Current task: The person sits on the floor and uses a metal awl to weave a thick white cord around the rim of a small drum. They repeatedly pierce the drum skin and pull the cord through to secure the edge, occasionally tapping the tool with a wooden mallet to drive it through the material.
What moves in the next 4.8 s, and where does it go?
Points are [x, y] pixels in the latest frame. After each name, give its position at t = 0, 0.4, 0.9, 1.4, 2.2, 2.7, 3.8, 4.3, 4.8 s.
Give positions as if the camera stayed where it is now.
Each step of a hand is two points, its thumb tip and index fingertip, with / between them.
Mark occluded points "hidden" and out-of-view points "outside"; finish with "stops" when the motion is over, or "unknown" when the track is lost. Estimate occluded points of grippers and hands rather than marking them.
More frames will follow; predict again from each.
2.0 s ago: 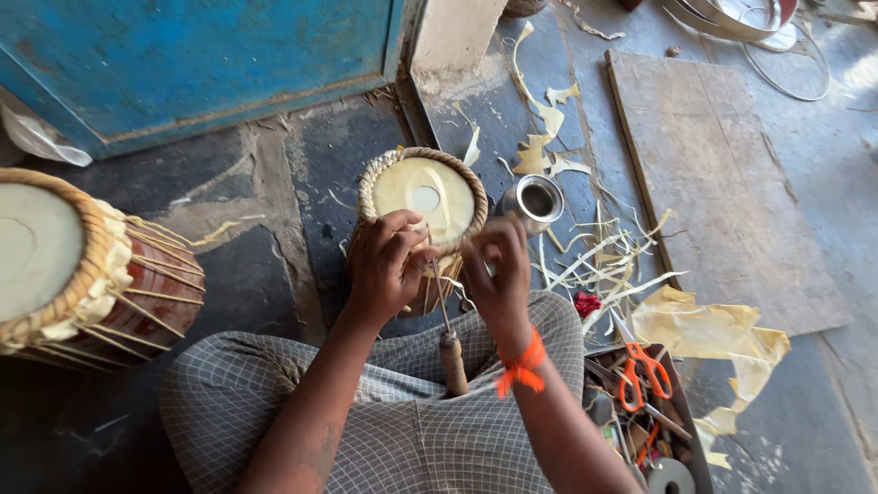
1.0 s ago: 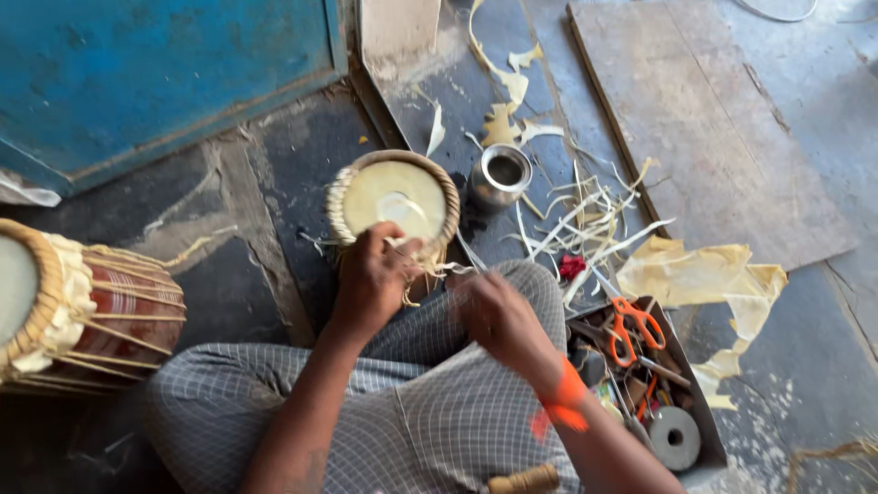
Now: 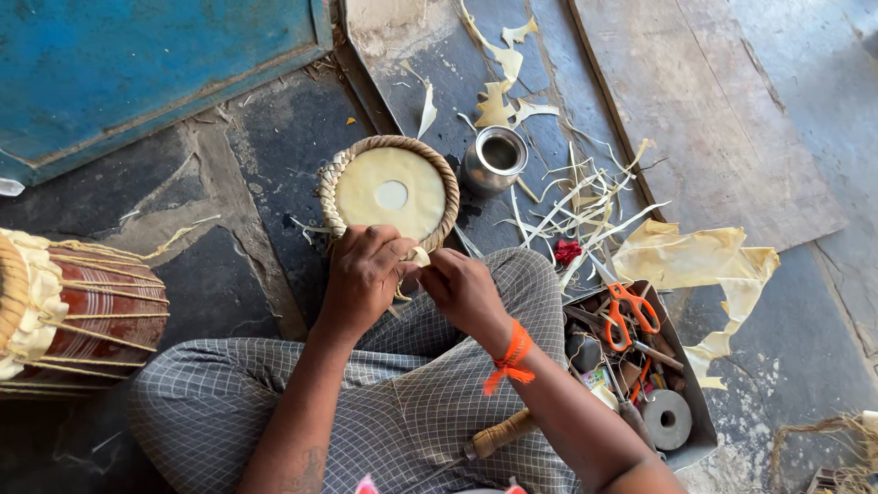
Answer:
wooden-handled metal awl: [479, 446] [479, 446] [479, 446] [476, 446] [465, 211] [525, 167] [560, 233] [553, 169] [609, 191]
small drum with braided rim: [391, 206] [387, 202] [383, 199] [386, 198] [391, 212] [388, 214] [377, 248] [381, 243] [356, 229]
white rawhide lacing strip: [418, 258] [431, 294] [438, 290] [407, 333] stops
left hand: [416, 264]/[412, 243] [415, 264]/[408, 244] [410, 256]/[406, 239] [405, 265]/[391, 220] [405, 263]/[379, 211] [359, 233]/[322, 183] [285, 235]/[300, 214] [275, 231]/[299, 216] [364, 276]/[372, 243]
right hand: [417, 276]/[432, 273] [435, 302]/[440, 291] [444, 274]/[437, 262] [471, 458]/[451, 419] [448, 209]/[456, 233] [476, 165]/[475, 165] [555, 249]/[566, 220] [554, 175]/[562, 161] [607, 107]/[598, 98]

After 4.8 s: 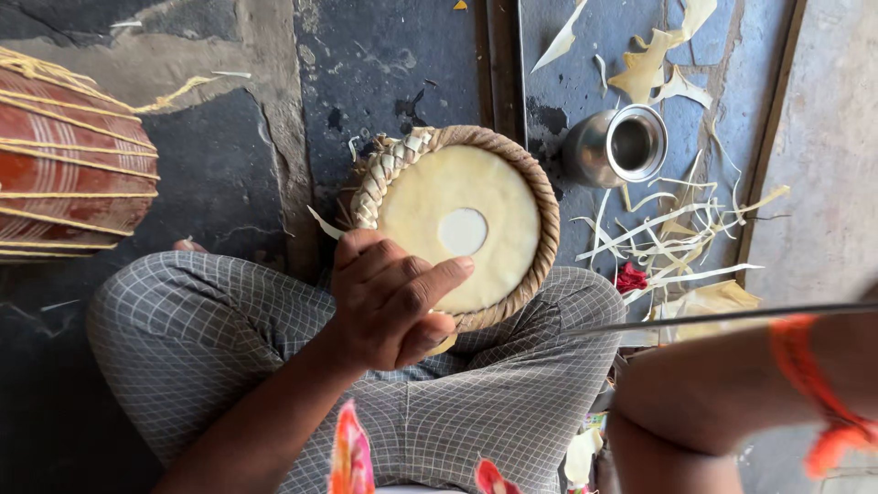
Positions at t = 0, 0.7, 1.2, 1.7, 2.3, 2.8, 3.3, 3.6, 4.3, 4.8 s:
wooden-handled metal awl: [809, 312] [588, 273] [426, 239] [436, 294] [494, 252] [492, 240] [494, 238] [494, 231] stops
small drum with braided rim: [450, 231] [441, 233] [423, 234] [427, 232] [452, 192] stops
white rawhide lacing strip: hidden hidden hidden hidden [431, 359] [432, 352] [428, 373] [433, 341] [430, 402] [393, 400]
left hand: [446, 324]/[465, 261] [434, 310]/[449, 246] [426, 306]/[432, 245] [428, 295]/[431, 256] [432, 332]/[412, 316] [429, 313]/[413, 317] [416, 350]/[409, 321] [430, 332]/[420, 327] [411, 399]/[414, 390] [438, 375]/[445, 354]
right hand: outside outside/[803, 239] [550, 178]/[529, 212] [516, 187]/[484, 179] [535, 295]/[519, 249] [526, 296]/[499, 272] [543, 292]/[523, 262] [507, 404]/[502, 400] [474, 396]/[462, 383] [450, 414]/[453, 405]

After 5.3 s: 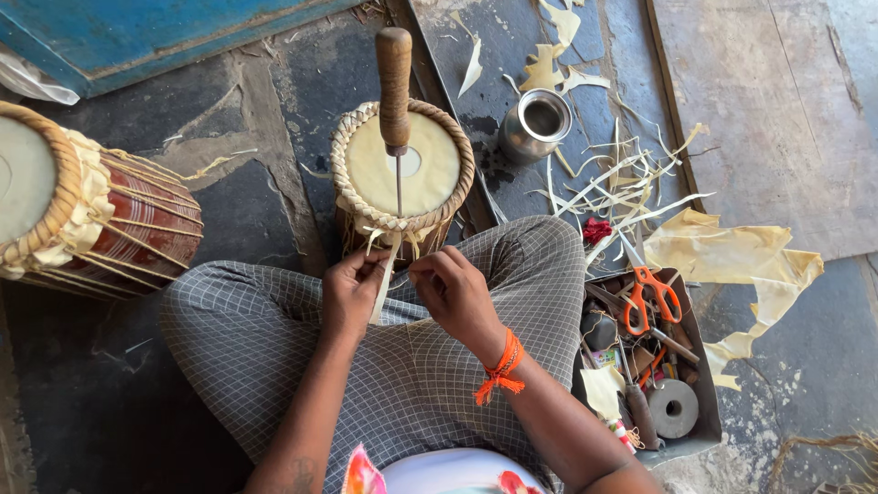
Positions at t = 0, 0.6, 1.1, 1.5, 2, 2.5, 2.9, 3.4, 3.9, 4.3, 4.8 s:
wooden-handled metal awl: [397, 145] [397, 145] [397, 145] [411, 115] [406, 113] [421, 279] [468, 395] stops
white rawhide lacing strip: [383, 288] [391, 281] [391, 280] [405, 253] [363, 197] [356, 171] [388, 201] [403, 173] [417, 180] [426, 222] [409, 129]
left hand: [389, 261]/[393, 256] [398, 260]/[402, 252] [400, 259]/[406, 255] [400, 254]/[389, 245] [418, 235]/[432, 208] [417, 241]/[403, 194] [402, 239]/[393, 202] [406, 238]/[396, 210] [406, 233]/[394, 213] [405, 234]/[395, 214] [397, 251]/[383, 201]
right hand: [413, 277]/[415, 269] [416, 270]/[415, 247] [430, 217]/[440, 196] [386, 72]/[388, 35] [411, 70]/[414, 24] [436, 253]/[416, 247] [428, 226]/[432, 198] [422, 206]/[418, 170] [416, 203]/[415, 200] [413, 209]/[411, 200] [455, 429]/[433, 413]

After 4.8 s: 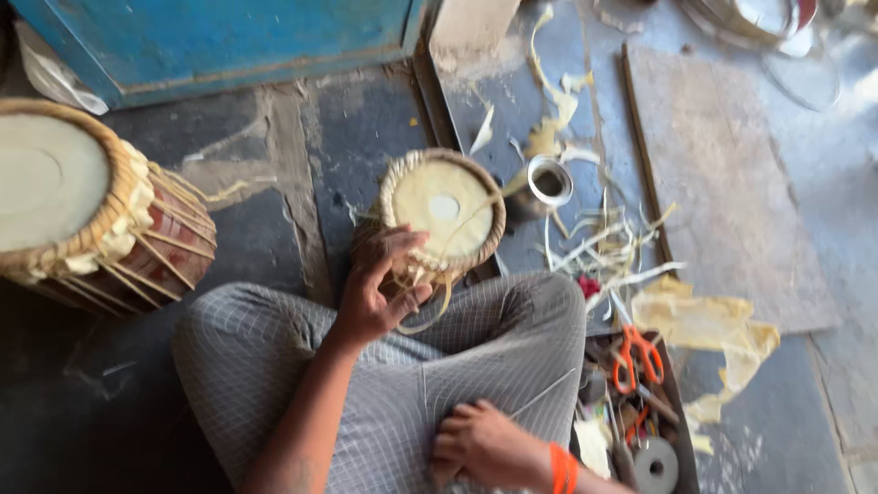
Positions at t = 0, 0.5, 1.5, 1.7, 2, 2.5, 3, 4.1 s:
wooden-handled metal awl: [483, 434] [679, 184] [589, 154] [538, 137] [482, 120] [412, 56] [456, 183] [456, 183]
white rawhide lacing strip: [439, 313] [439, 313] [439, 313] [439, 313] [439, 313] [439, 313] [432, 307] [385, 338]
white rawhide lacing strip: [480, 209] [480, 209] [487, 175] [488, 169] [452, 160] [486, 203] [519, 245] [526, 151]
left hand: [433, 286]/[423, 237] [430, 285]/[420, 235] [450, 230]/[439, 224] [451, 223]/[440, 220] [445, 215]/[432, 215] [441, 211]/[432, 213] [391, 263]/[386, 265] [447, 330]/[451, 317]
right hand: [462, 467]/[441, 449] [648, 189]/[684, 174] [717, 114]/[670, 115] [660, 86]/[617, 99] [599, 52]/[558, 79] [507, 36]/[460, 54] [500, 266]/[488, 269] [459, 325]/[466, 314]

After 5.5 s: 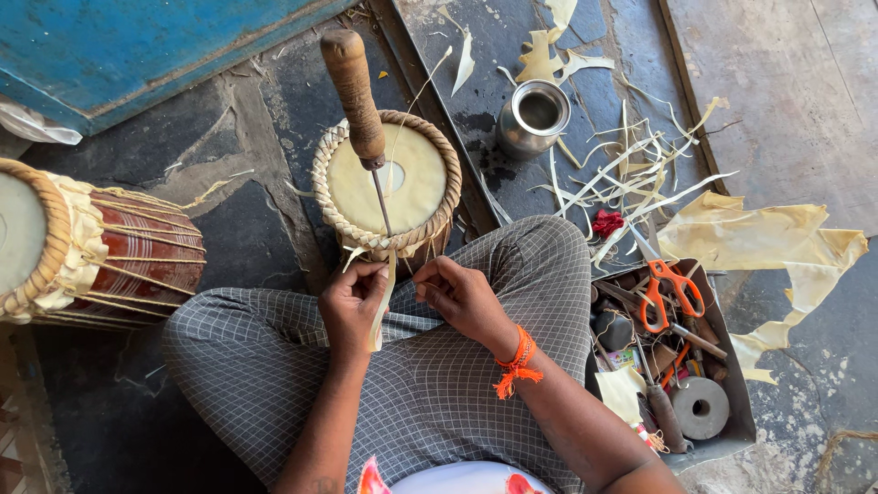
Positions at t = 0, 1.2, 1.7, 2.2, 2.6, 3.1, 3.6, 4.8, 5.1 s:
wooden-handled metal awl: [372, 158] [372, 158] [366, 143] outside [418, 430] [421, 432] [421, 432] [419, 425] [423, 416]
white rawhide lacing strip: [381, 309] [399, 297] [400, 298] [405, 267] [413, 277] [422, 203] [443, 226] [356, 183] [356, 183]
left hand: [386, 270]/[386, 268] [397, 264]/[384, 257] [394, 252]/[413, 234] [398, 246]/[404, 238] [400, 250]/[383, 233] [400, 254]/[382, 246] [393, 251]/[384, 240] [388, 247]/[374, 225] [391, 238]/[375, 222]
right hand: [418, 289]/[418, 282] [418, 262]/[419, 252] [333, 122]/[367, 35] outside [409, 420]/[389, 404] [464, 173]/[466, 179] [413, 224]/[414, 220] [451, 429]/[431, 413] [434, 437]/[415, 410]

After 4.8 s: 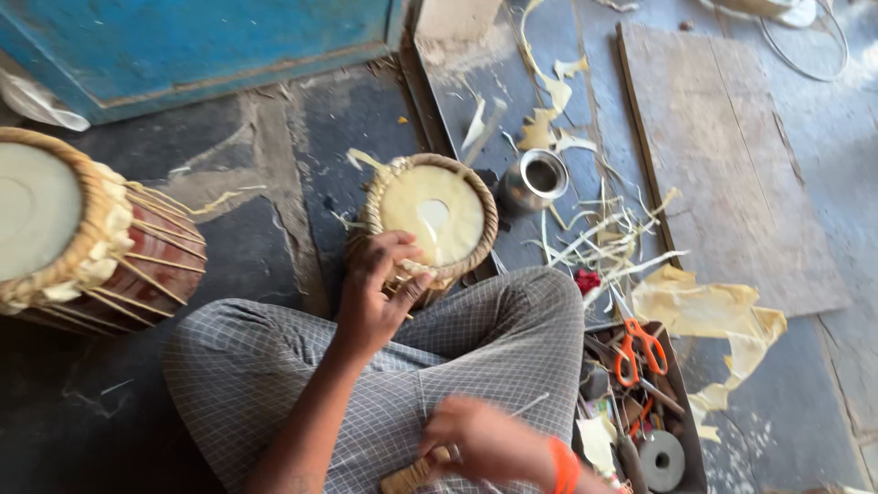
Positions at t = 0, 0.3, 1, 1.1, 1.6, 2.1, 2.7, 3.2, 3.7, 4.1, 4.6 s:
wooden-handled metal awl: [446, 456] [464, 445] [502, 194] [497, 186] [426, 171] [385, 187] [607, 303] [616, 330] [625, 351] [584, 341] [530, 432]
small drum with braided rim: [428, 225] [435, 230] [421, 233] [415, 228] [425, 233] [428, 246] [429, 237] [428, 232] [428, 233] [431, 230] [429, 225]
white rawhide lacing strip: [409, 217] [409, 217] [405, 173] [404, 171] [412, 191] [414, 194] [417, 198] [417, 194] [416, 196] [414, 192] [417, 186]
white rawhide lacing strip: [460, 172] [460, 172] [460, 205] [451, 199] hidden hidden [459, 211] [468, 211] [464, 215] [467, 215] [473, 220]
left hand: [431, 277]/[417, 254] [437, 269]/[421, 252] [452, 242]/[437, 239] [450, 238]/[437, 235] [439, 230]/[430, 228] [439, 234]/[426, 226] [442, 236]/[427, 232] [445, 237]/[433, 228] [443, 237]/[431, 227] stops
right hand: [454, 462]/[435, 445] [446, 470]/[427, 441] [614, 135]/[572, 156] [600, 121]/[559, 153] [534, 88]/[511, 115] [524, 95]/[525, 75] [667, 355]/[616, 301] [680, 388]/[624, 329] [669, 407]/[629, 362] [629, 407]/[596, 357] [560, 464]/[553, 426]

